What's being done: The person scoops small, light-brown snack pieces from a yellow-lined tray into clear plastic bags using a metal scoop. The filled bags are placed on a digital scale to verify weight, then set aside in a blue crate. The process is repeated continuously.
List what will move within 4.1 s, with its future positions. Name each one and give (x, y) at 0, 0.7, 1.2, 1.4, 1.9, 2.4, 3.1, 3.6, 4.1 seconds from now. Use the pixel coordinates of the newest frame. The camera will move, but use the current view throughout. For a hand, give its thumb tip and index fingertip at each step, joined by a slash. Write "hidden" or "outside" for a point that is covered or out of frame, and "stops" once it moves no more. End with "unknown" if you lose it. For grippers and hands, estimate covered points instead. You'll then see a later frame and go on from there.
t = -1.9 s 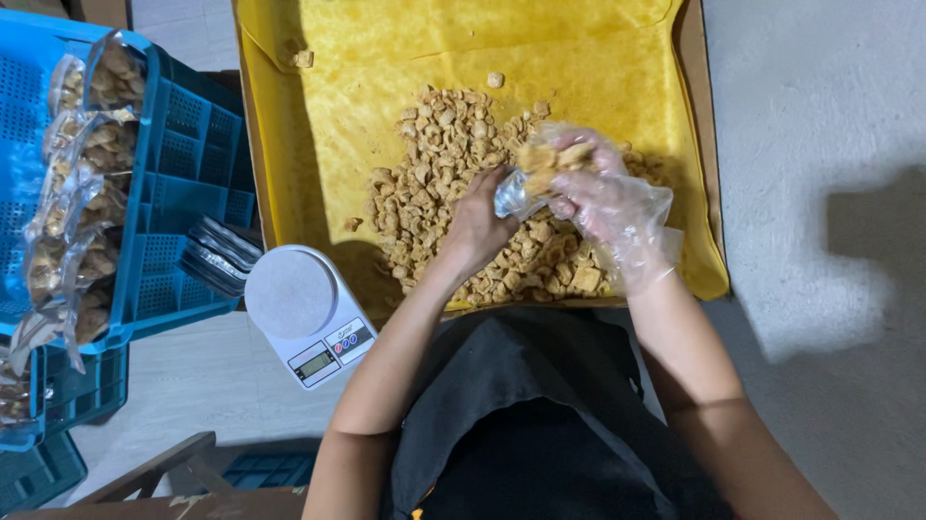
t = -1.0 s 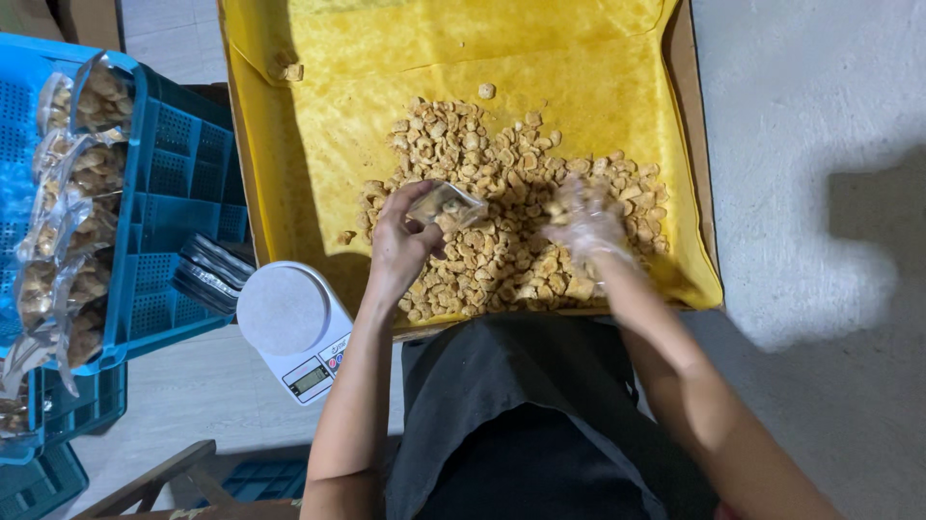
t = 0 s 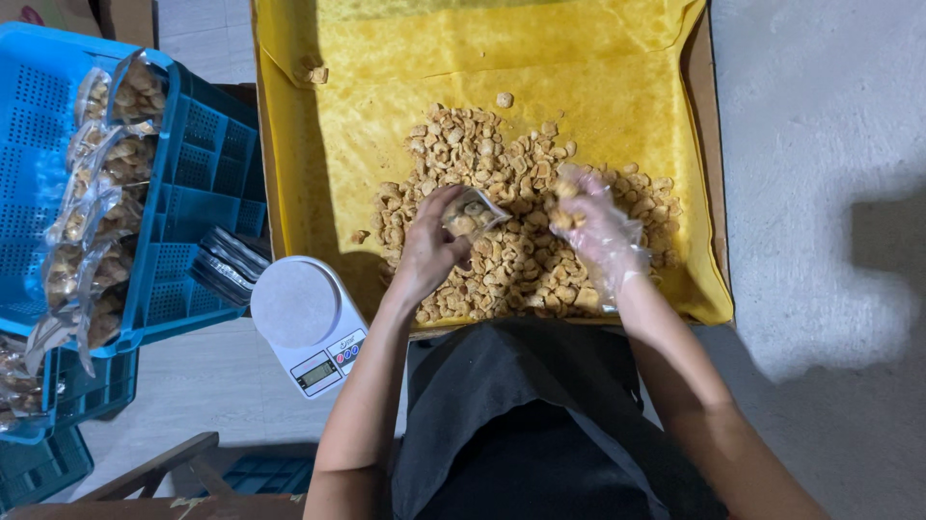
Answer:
clear plastic snack pouch: (473, 217) (519, 209) (424, 243) (408, 243) (418, 241) (509, 206) (496, 208) (395, 254) (387, 268)
left hand: (468, 243)/(464, 187) (511, 227)/(514, 187) (409, 259)/(413, 209) (390, 270)/(391, 223) (404, 265)/(402, 222) (512, 223)/(503, 177) (484, 229)/(482, 187) (381, 273)/(384, 232) (370, 292)/(366, 252)
right hand: (558, 203)/(558, 172) (580, 144)/(583, 131) (602, 172)/(602, 147) (576, 198)/(570, 152) (564, 208)/(565, 167) (587, 141)/(563, 117) (595, 137)/(581, 120) (535, 196)/(530, 183) (464, 219)/(467, 203)

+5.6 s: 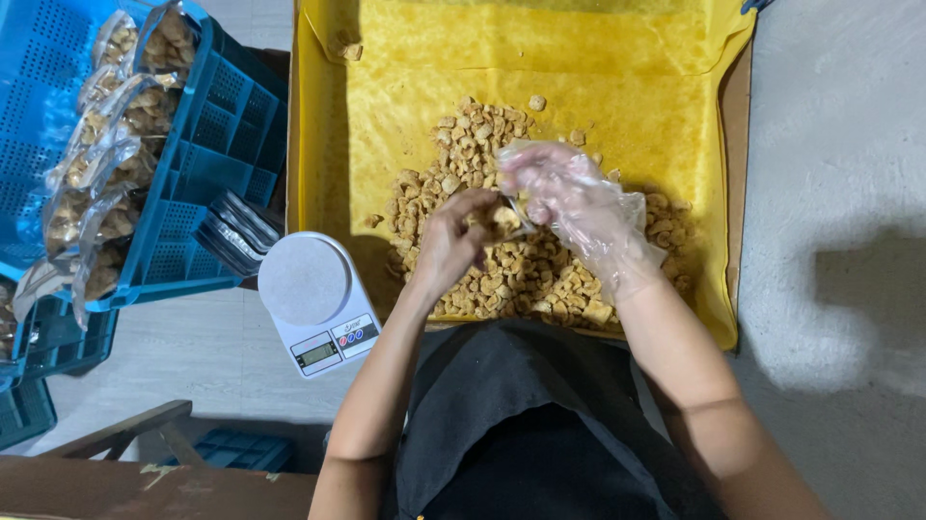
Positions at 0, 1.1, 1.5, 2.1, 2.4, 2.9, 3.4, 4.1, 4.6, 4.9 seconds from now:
clear plastic snack pouch: (506, 217) (476, 221) (496, 219) (441, 234) (315, 273) (244, 299) (219, 314) (278, 199) (410, 127) (401, 45)
left hand: (481, 232)/(496, 201) (463, 241)/(463, 195) (466, 233)/(486, 189) (411, 246)/(426, 215) (272, 306)/(272, 263) (181, 320)/(179, 298) (216, 365)/(118, 313) (229, 181)/(215, 195) (363, 81)/(335, 67) (475, 153)/(355, 68)
right hand: (553, 181)/(524, 157) (535, 218)/(519, 190) (548, 211)/(537, 154) (557, 213)/(554, 186) (528, 230)/(525, 208) (504, 242)/(498, 222) (502, 246)/(496, 226) (520, 212)/(482, 221) (492, 180)/(456, 161) (489, 145)/(475, 127)

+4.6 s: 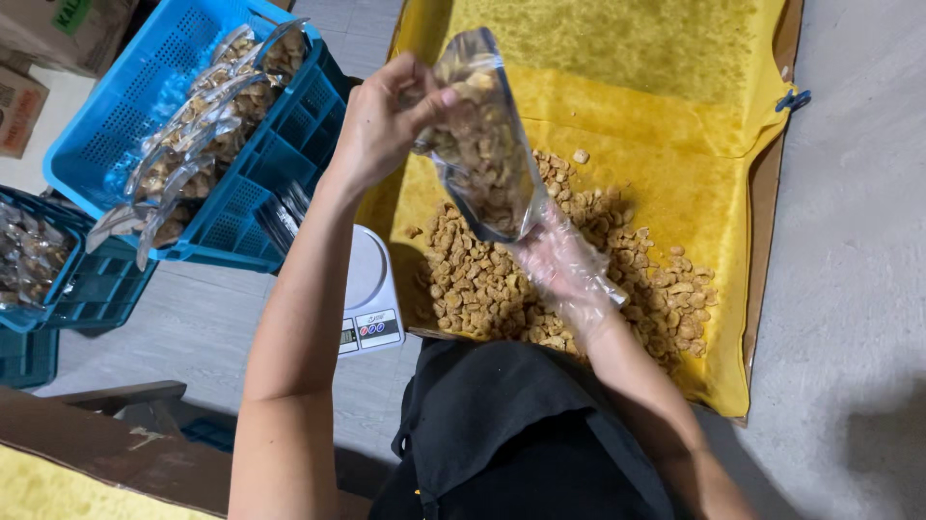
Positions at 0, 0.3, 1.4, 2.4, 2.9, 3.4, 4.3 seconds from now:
clear plastic snack pouch: (482, 137) (489, 73) (511, 118) (508, 157) (503, 157) (484, 194) (461, 232)
left hand: (451, 96)/(429, 84) (529, 172)/(442, 89) (459, 116)/(396, 25) (483, 128)/(472, 124) (477, 140)/(474, 111) (462, 194)/(453, 199) (445, 241)/(438, 239)
right hand: (540, 195)/(508, 180) (541, 168)/(529, 154) (557, 196)/(538, 160) (548, 226)/(522, 198) (550, 226)/(519, 216) (556, 251)/(550, 245) (536, 278)/(532, 275)

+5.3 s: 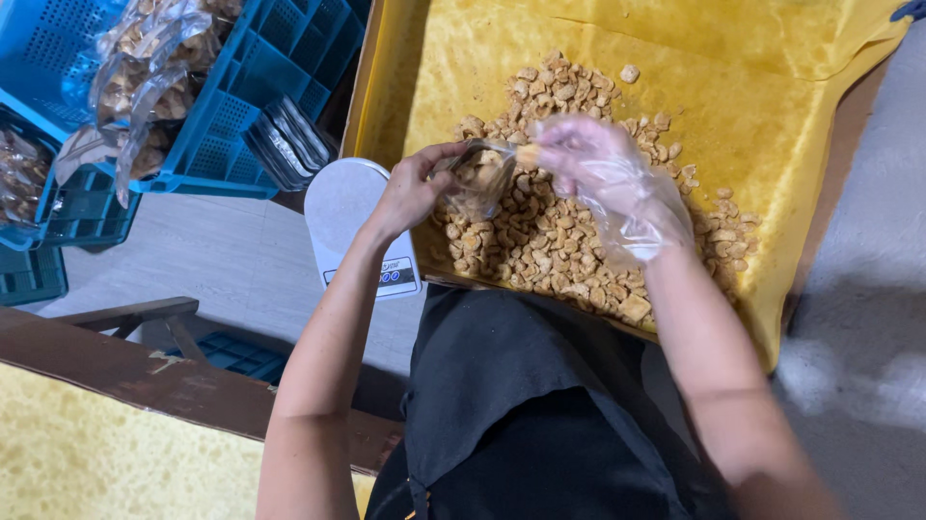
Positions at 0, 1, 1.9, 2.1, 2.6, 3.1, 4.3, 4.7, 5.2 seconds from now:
clear plastic snack pouch: (479, 178) (472, 185) (481, 187) (521, 215) (564, 268) (563, 274) (580, 267) (575, 248) (358, 145)
left hand: (445, 176)/(460, 147) (462, 186)/(459, 165) (458, 179)/(456, 176) (470, 167)/(449, 172) (541, 202)/(529, 203) (542, 219)/(512, 205) (580, 188)/(574, 189) (490, 127)/(493, 105) (285, 127)/(324, 73)
right hand: (543, 161)/(537, 148) (490, 169)/(470, 160) (489, 172)/(485, 162) (524, 166)/(530, 106) (592, 205)/(570, 160) (693, 269)/(601, 178) (633, 177)/(633, 185) (640, 175)/(646, 163) (567, 145)/(553, 122)

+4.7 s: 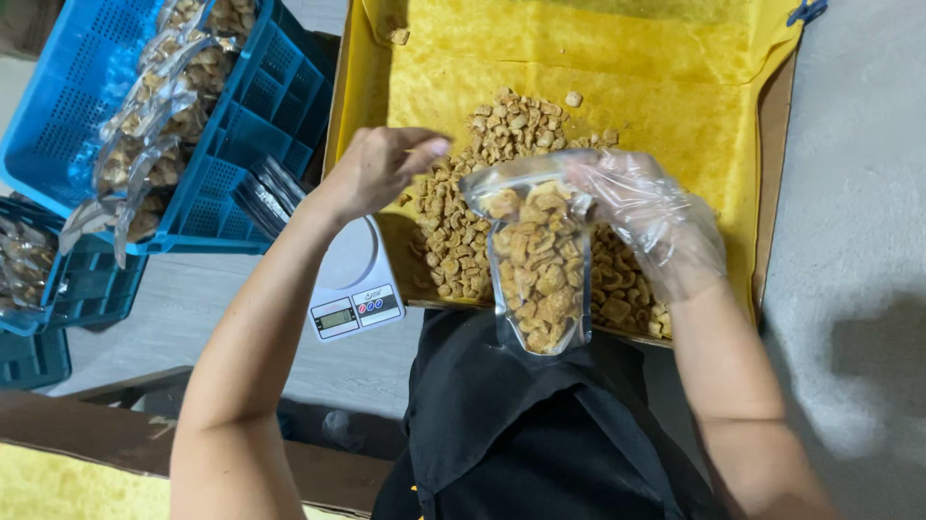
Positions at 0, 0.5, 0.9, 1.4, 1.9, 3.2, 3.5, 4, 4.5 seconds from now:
clear plastic snack pouch: (537, 257) (303, 182) (10, 66) (146, 115) (190, 43) stops
clear silver-backed plastic pouch: hidden hidden hidden hidden hidden (493, 209) (569, 255) (524, 190) (488, 166)
left hand: (451, 160)/(454, 143) (274, 172)/(306, 127) (40, 80)/(36, 46) (194, 130)/(169, 99) (256, 224)/(230, 212) (490, 182)/(494, 154) (583, 236)/(576, 251) (504, 201)/(505, 185) (501, 210)/(500, 136)
right hand: (582, 187)/(586, 177) (520, 170)/(509, 154) (473, 184)/(468, 174) (496, 193)/(491, 192) (468, 192)/(470, 190) (557, 164)/(572, 124) (546, 154)/(641, 95) (599, 153)/(603, 127) (514, 207)/(508, 197)

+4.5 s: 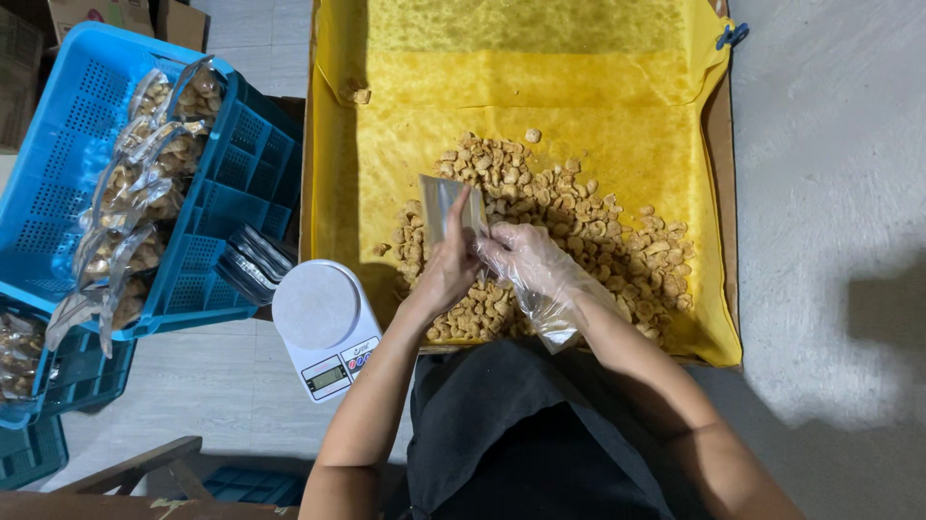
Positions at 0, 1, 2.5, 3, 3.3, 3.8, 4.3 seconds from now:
clear silver-backed plastic pouch: (454, 217) (507, 209) (497, 213) (482, 221) (493, 229) (502, 221) (412, 230)
left hand: (474, 256)/(460, 188) (488, 242)/(502, 232) (417, 214)/(415, 212) (426, 198)/(422, 190) (419, 201)/(424, 207) (426, 203)/(422, 199) (385, 243)/(399, 210)
right hand: (486, 252)/(478, 242) (512, 245)/(505, 244) (583, 219)/(559, 213) (534, 245)/(526, 248) (567, 229)/(554, 230) (542, 224)/(530, 216) (465, 194)/(456, 211)

